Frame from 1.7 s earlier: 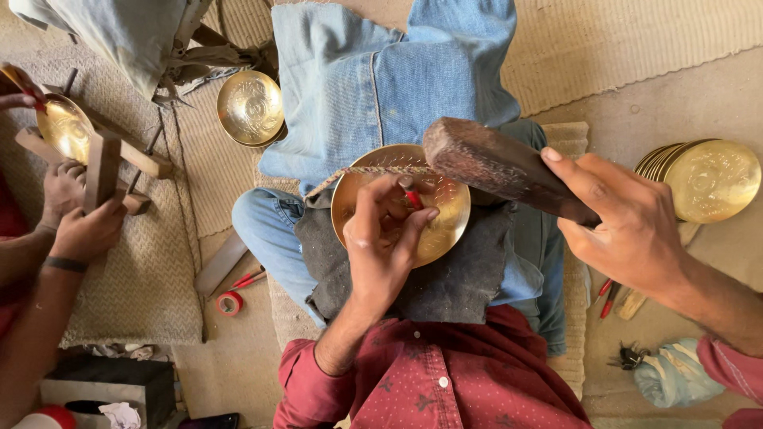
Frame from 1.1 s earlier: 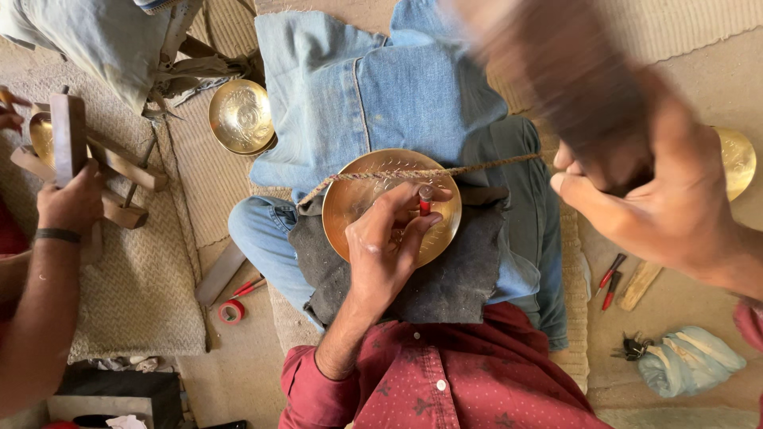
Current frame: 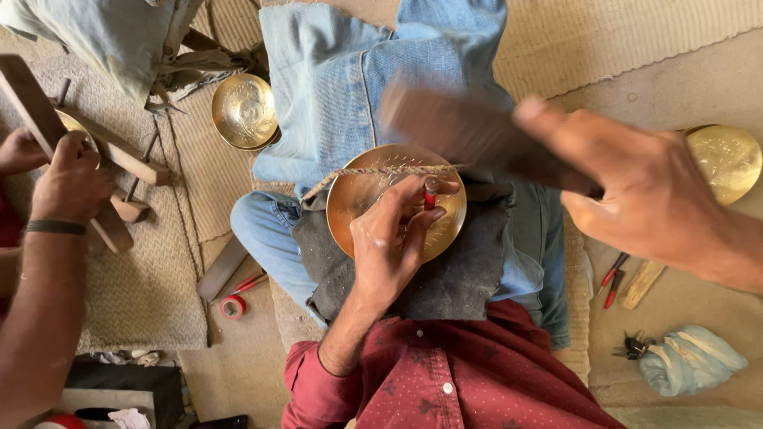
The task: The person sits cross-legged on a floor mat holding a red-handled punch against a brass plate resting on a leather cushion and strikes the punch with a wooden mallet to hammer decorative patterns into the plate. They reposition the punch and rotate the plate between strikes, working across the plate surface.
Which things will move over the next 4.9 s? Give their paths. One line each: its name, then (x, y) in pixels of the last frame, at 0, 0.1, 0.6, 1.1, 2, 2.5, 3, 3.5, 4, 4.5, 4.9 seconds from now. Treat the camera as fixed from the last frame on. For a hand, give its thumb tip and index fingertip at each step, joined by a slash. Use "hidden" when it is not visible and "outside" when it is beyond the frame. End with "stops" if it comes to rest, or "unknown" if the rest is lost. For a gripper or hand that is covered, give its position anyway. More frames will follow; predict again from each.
dark wooden mallet: (507, 143) (502, 162) (543, 94) (583, 99) (525, 169) (512, 140) (514, 157) (519, 138) (514, 159) (513, 163) (565, 114)
right hand: (566, 191)/(533, 109) (571, 180)/(509, 119) (566, 184)/(570, 65) (545, 188)/(549, 104) (574, 181)/(503, 136) (570, 190)/(537, 106) (580, 182)/(523, 133) (551, 201)/(555, 118) (562, 200)/(532, 135) (566, 197)/(531, 139) (566, 194)/(582, 97)

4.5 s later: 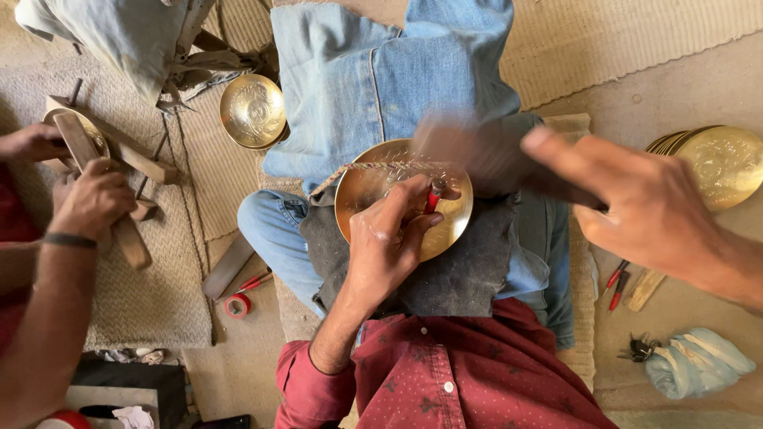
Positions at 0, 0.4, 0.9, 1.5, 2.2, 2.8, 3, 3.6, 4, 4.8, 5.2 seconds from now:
dark wooden mallet: (519, 163) (571, 113) (650, 109) (549, 144) (535, 178) (627, 105) (529, 173) (646, 226) (648, 249) (625, 230) (628, 226)
red-handled metal punch: (432, 201) (429, 201) (429, 202) (431, 203) (433, 203) (433, 203) (428, 198) (472, 223) stops
engraved brass plate: (404, 203) (404, 202) (403, 202) (402, 202) (404, 201) (406, 200) (407, 200) (407, 190) stops
left hand: (434, 217)/(425, 183) (434, 217)/(422, 183) (433, 220)/(422, 184) (432, 220)/(424, 187) (434, 220)/(427, 190) (436, 219)/(425, 183) (431, 213)/(423, 180) (466, 239)/(498, 206) (461, 243)/(501, 218) (457, 234)/(504, 215) (458, 237)/(504, 217)
right hand: (572, 197)/(537, 139) (572, 193)/(588, 95) (579, 194)/(648, 89) (557, 218)/(555, 122) (573, 195)/(529, 148) (583, 192)/(633, 75) (579, 202)/(533, 148) (565, 258)/(607, 228) (590, 274)/(641, 263) (584, 275)/(617, 232) (601, 265)/(642, 207)

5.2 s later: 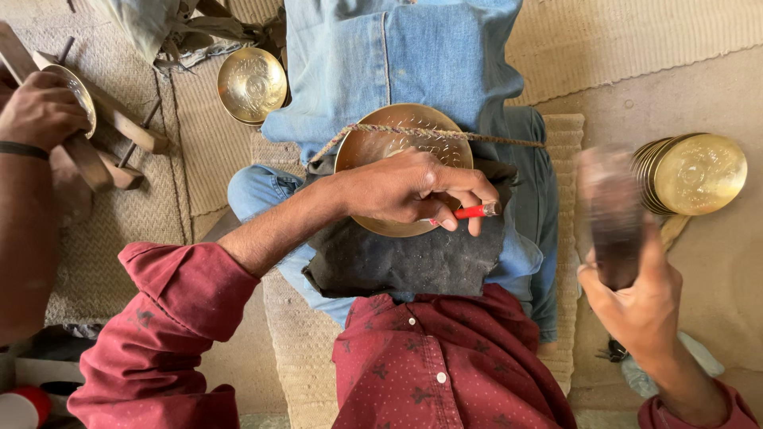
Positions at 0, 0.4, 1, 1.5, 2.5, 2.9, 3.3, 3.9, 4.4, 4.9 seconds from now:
dark wooden mallet: (614, 224) (553, 230) (602, 223) (558, 228) (604, 224) (627, 212) (631, 211) (630, 206) (612, 216) (687, 263)
left hand: (451, 223)/(498, 204) (456, 221)/(495, 202) (459, 221)/(499, 199) (453, 220)/(495, 200) (469, 198)/(496, 200) (461, 219)/(498, 197) (459, 219)/(499, 198) (457, 216)/(498, 201) (460, 218)/(496, 198) (463, 220)/(498, 199)
right hand: (586, 261)/(628, 206) (579, 258)/(605, 223) (573, 257)/(600, 214) (591, 250)/(595, 213) (600, 252)/(652, 216) (578, 251)/(608, 211) (578, 252)/(616, 211) (589, 247)/(619, 207) (607, 243)/(623, 229) (620, 256)/(651, 249)

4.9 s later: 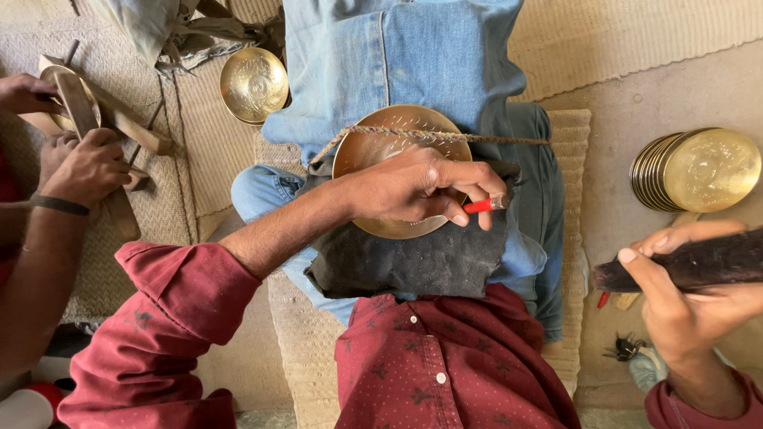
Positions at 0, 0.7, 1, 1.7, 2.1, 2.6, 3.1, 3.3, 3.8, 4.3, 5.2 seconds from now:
dark wooden mallet: (697, 262) (603, 211) (599, 212) (691, 227) (603, 215) (641, 221) (598, 217) (600, 215) (612, 208) (589, 206) (651, 192)
red-handled metal punch: (478, 206) (479, 206) (480, 206) (481, 204) (480, 206) (483, 205) (483, 206) (483, 206) (484, 207) (481, 184) (484, 197)
left hand: (467, 220)/(501, 198) (465, 220)/(502, 198) (464, 214)/(504, 203) (468, 219)/(502, 196) (472, 219)/(506, 201) (471, 221)/(508, 198) (469, 219)/(507, 201) (469, 219)/(508, 201) (470, 217)/(509, 201) (478, 208)/(501, 172) (474, 213)/(504, 190)
right hand: (628, 255)/(659, 247) (602, 244)/(633, 199) (598, 255)/(640, 196) (612, 245)/(675, 210) (620, 240)/(650, 207) (607, 251)/(675, 200) (606, 254)/(635, 201) (611, 256)/(643, 205) (619, 240)/(647, 196) (600, 249)/(630, 200) (604, 239)/(643, 200)

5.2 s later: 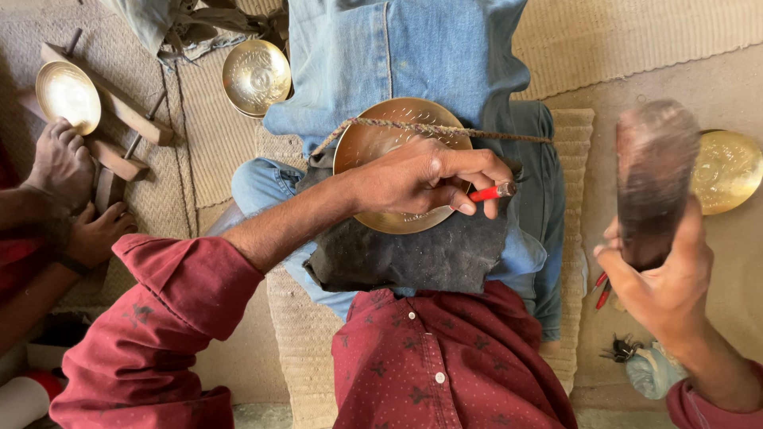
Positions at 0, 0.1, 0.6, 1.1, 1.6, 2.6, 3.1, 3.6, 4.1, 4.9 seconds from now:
dark wooden mallet: (652, 193) (584, 210) (664, 190) (598, 203) (603, 197) (536, 138) (472, 156) (438, 150) (491, 148) (494, 149)
red-handled metal punch: (484, 194) (483, 195) (486, 194) (484, 193) (475, 165) (388, 185) (392, 193) (394, 191) (397, 188) (402, 186)
engraved brass plate: (403, 167) (403, 166) (406, 165) (405, 167) (403, 168) (392, 182) stops
left hand: (475, 210)/(504, 187) (474, 200)/(507, 183) (476, 207)/(511, 185) (477, 212)/(505, 186) (472, 185)/(491, 140) (405, 190)/(374, 170) (408, 195)/(378, 181) (406, 195)/(382, 179) (408, 192)/(384, 175) (410, 190)/(385, 171)
right hand: (603, 240)/(644, 201) (614, 241)/(628, 196) (615, 235)/(658, 190) (631, 240)/(650, 196) (599, 238)/(649, 192) (536, 201)/(576, 124) (533, 169)/(463, 125) (519, 155)/(455, 118) (557, 166)/(464, 118) (569, 173)/(480, 106)

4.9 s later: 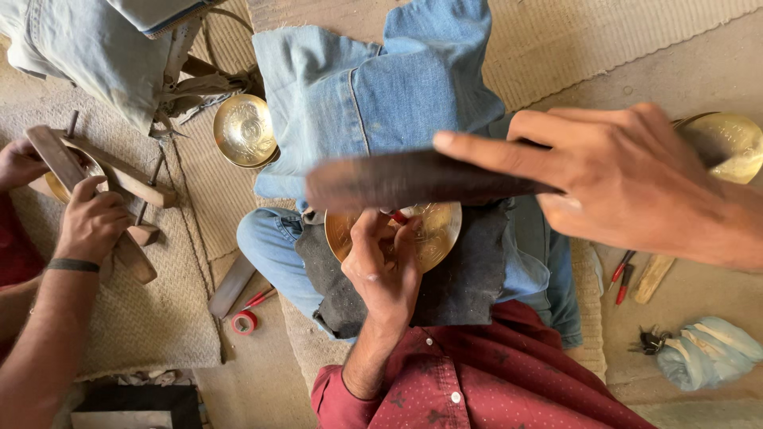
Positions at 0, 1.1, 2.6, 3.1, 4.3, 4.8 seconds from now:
dark wooden mallet: (483, 174) (490, 155) (504, 176) (497, 160) (509, 152) (495, 160)
red-handled metal punch: (399, 217) (407, 213) (406, 211) (413, 206) (414, 206) (370, 198)
left hand: (408, 219)/(381, 206) (413, 219)/(398, 199) (413, 216)/(397, 203) (419, 214)/(410, 192) (416, 214)/(406, 191) (388, 205)/(351, 181)
right hand: (562, 185)/(461, 138) (564, 164)/(502, 111) (565, 175)/(480, 151) (557, 195)/(531, 141) (552, 187)/(540, 129) (573, 179)/(520, 134)

